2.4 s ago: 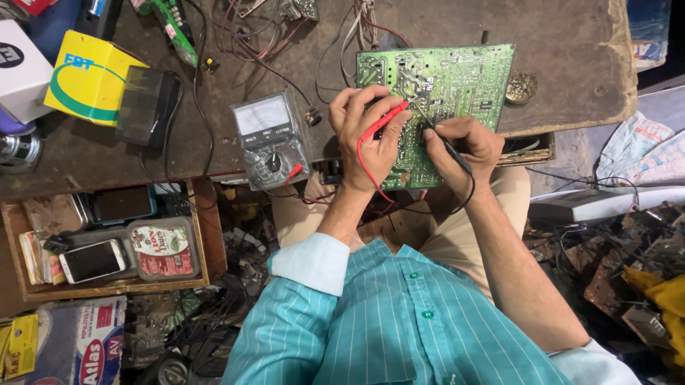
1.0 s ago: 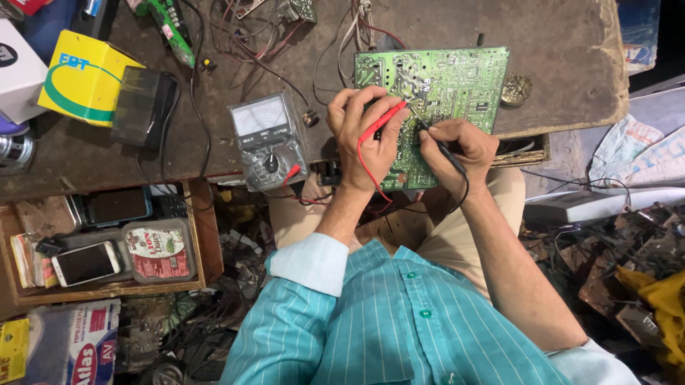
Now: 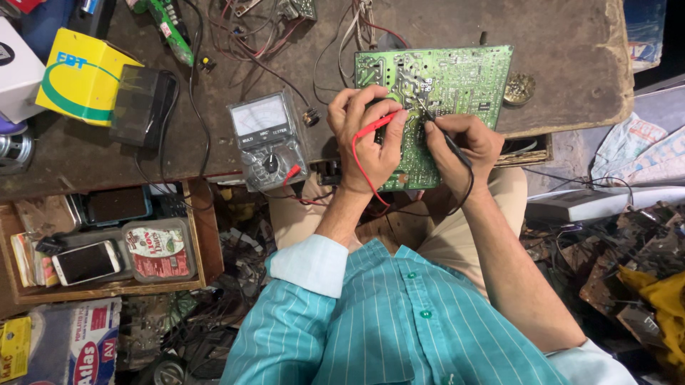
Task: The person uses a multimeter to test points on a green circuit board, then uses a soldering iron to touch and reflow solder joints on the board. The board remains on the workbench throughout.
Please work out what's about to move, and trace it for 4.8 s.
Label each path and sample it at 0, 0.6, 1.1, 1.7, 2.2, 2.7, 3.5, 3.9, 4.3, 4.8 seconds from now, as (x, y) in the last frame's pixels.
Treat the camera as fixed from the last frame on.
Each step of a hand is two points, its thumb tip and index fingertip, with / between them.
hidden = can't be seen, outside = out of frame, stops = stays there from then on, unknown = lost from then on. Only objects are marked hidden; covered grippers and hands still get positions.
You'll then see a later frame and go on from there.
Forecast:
left hand: (404, 114)/(398, 109) (404, 115)/(398, 109) (405, 114)/(399, 108) (406, 114)/(401, 109) (405, 114)/(400, 109) (399, 110)/(394, 99) stops

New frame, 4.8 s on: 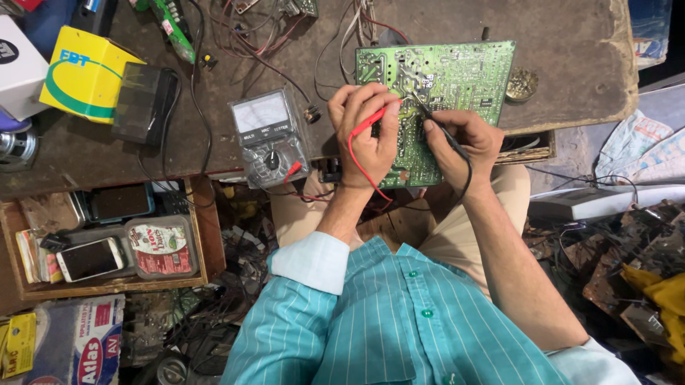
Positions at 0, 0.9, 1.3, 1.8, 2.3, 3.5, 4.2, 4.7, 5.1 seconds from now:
red multimeter probe: (371, 119) (365, 121) (376, 115) (371, 112) (367, 112) (363, 112) (365, 115) (361, 113) (362, 92)
left hand: (395, 105)/(394, 97) (392, 103)/(392, 98) (400, 104)/(394, 96) (396, 100)/(390, 93) (393, 99)/(388, 93) (388, 102)/(385, 97) (391, 103)/(386, 96) (383, 100)/(379, 93) (384, 79)/(375, 72)
right hand: (429, 124)/(438, 117) (428, 125)/(434, 116) (427, 130)/(435, 123) (428, 128)/(436, 121) (425, 128)/(430, 122) (431, 122)/(438, 117) (427, 123)/(432, 116) (434, 127)/(439, 118) (441, 117)/(451, 106)

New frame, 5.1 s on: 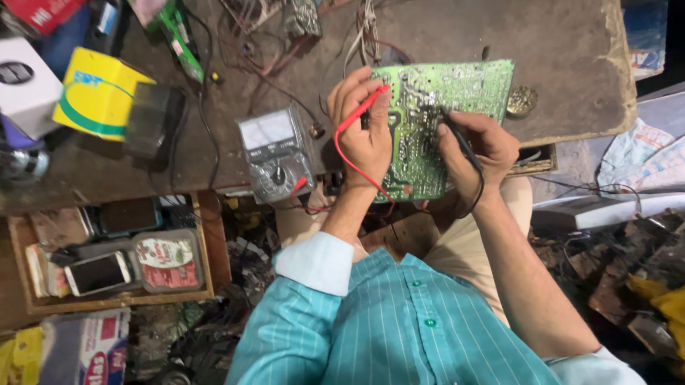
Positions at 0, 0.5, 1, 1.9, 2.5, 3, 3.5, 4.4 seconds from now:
black multimeter probe: (461, 141) (450, 140) (445, 139) (438, 135) (440, 139) (439, 138) (434, 144) (433, 145)
right hand: (444, 128)/(454, 117) (434, 126)/(446, 123) (426, 122)/(435, 118) (420, 121)/(425, 115) (420, 124)/(426, 120) (418, 125)/(425, 121) (415, 130)/(421, 125) (412, 132)/(414, 126)

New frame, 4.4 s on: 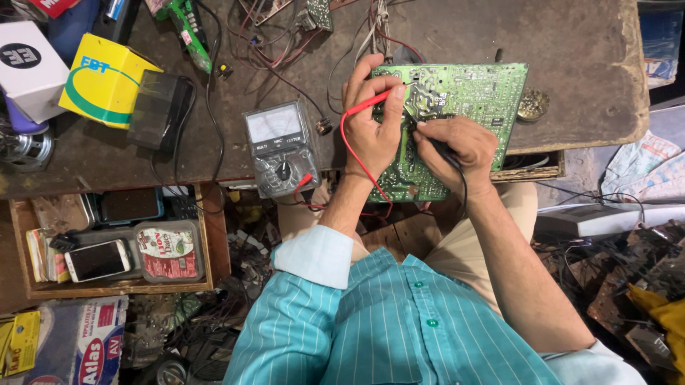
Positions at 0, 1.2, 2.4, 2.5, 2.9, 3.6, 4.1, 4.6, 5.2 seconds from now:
red multimeter probe: hidden (354, 113) (361, 114) (360, 114) (358, 112) (358, 118) (443, 220) (380, 299) (261, 161)
black multimeter probe: (441, 148) (442, 149) (436, 141) (433, 140) (427, 138) (455, 139) hidden hidden hidden
right hand: (421, 134)/(423, 128) (422, 134)/(425, 128) (417, 122)/(426, 120) (414, 122)/(421, 121) (408, 123)/(414, 120) (428, 119)/(438, 113) (463, 210)/(467, 214) (405, 266)/(397, 228) (434, 234)/(446, 217)

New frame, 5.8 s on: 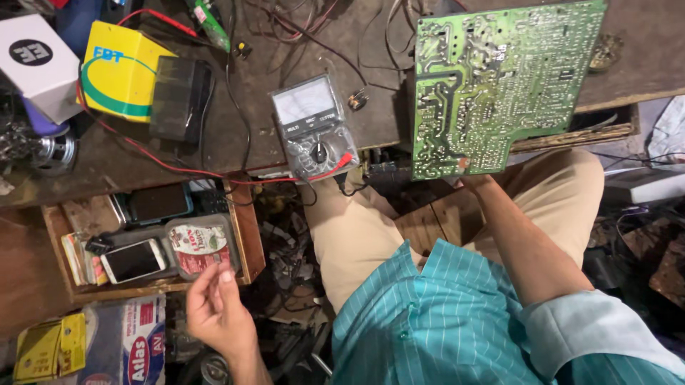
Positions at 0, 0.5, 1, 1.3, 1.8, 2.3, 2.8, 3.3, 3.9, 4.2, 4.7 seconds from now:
yellow-handled soldering iron: hidden (491, 186) outside outside outside (567, 158) (546, 143) (543, 142) (538, 143) (535, 145) (531, 148)
left hand: (226, 273)/(215, 265) (407, 206)/(407, 196) (423, 150)/(413, 117) (416, 150)/(412, 115) (420, 149)/(417, 115) (444, 133)/(405, 82) (442, 121)/(403, 64) stops
right hand: (449, 155)/(443, 157) (496, 170)/(486, 172) outside outside outside (584, 185)/(601, 160) (557, 171)/(571, 142) (555, 168)/(566, 140) (550, 169)/(561, 144) (548, 170)/(558, 146) (545, 172)/(556, 148)

